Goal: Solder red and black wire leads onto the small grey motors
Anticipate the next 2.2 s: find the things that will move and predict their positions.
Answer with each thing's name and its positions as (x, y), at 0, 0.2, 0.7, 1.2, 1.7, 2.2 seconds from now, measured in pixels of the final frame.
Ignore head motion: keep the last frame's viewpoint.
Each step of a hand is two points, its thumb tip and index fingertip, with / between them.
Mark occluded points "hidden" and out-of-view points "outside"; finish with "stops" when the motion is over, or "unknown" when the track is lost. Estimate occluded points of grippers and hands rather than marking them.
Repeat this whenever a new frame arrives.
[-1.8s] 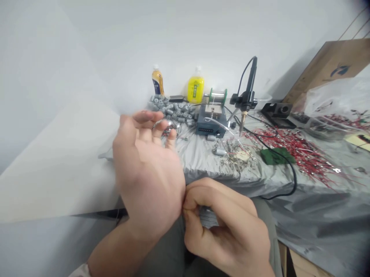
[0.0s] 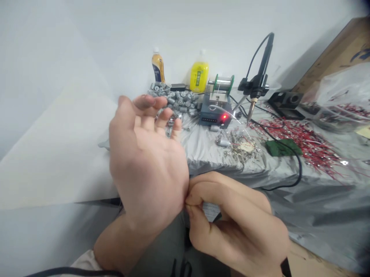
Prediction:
left hand: (124, 98)/(145, 105) (128, 99)/(148, 107) (129, 99)/(151, 107) (136, 106)/(152, 109) (144, 91)/(152, 96) (226, 111)/(225, 116)
right hand: (194, 200)/(189, 214) (198, 200)/(190, 215) (198, 198)/(194, 219) (198, 196)/(190, 216) (247, 194)/(267, 207) outside

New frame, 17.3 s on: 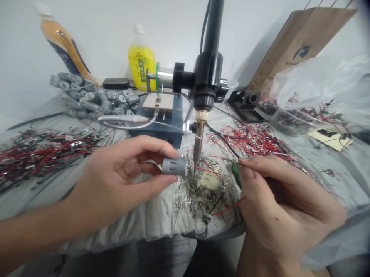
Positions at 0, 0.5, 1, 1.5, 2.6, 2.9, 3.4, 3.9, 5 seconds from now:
red and black wire lead with connector: (231, 192) (229, 194) (224, 192) (217, 192) stops
left hand: (174, 175)/(177, 157) (176, 179)/(182, 161) (176, 178)/(181, 160) (179, 181)/(183, 163) (175, 177)/(182, 159) (177, 179)/(181, 160) (177, 175)/(182, 158) (178, 179)/(181, 160) (178, 177)/(182, 158)
right hand: (241, 169)/(256, 160) (238, 171)/(249, 160) (228, 174)/(227, 175) (220, 179)/(217, 177) (219, 176)/(214, 176) (220, 175)/(214, 177) (220, 176)/(216, 175) (222, 175)/(216, 177) (222, 173)/(216, 177)

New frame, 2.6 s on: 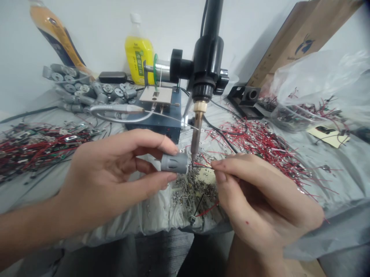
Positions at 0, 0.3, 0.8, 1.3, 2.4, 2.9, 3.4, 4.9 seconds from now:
red and black wire lead with connector: (213, 185) (212, 185) (213, 185) (212, 185) (213, 185) (215, 185) (222, 184) (216, 185)
right hand: (217, 171)/(212, 170) (218, 169)/(212, 171) (218, 170)/(214, 169) (220, 169)/(214, 171) (220, 167)/(214, 171) (221, 168)/(215, 175) (224, 169)/(224, 169) (221, 170)/(215, 175)

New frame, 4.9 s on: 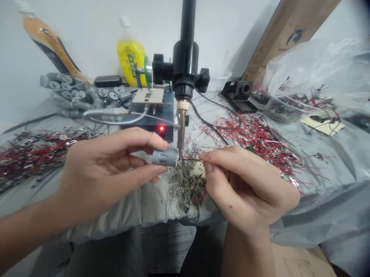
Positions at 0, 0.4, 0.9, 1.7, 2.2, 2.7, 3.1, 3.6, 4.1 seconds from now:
right hand: (208, 162)/(200, 166) (208, 161)/(200, 167) (207, 161)/(198, 166) (206, 161)/(198, 165) (205, 164)/(198, 164) (204, 164)/(196, 166) (206, 164)/(198, 166) (210, 160)/(205, 161) (209, 159)/(204, 162)

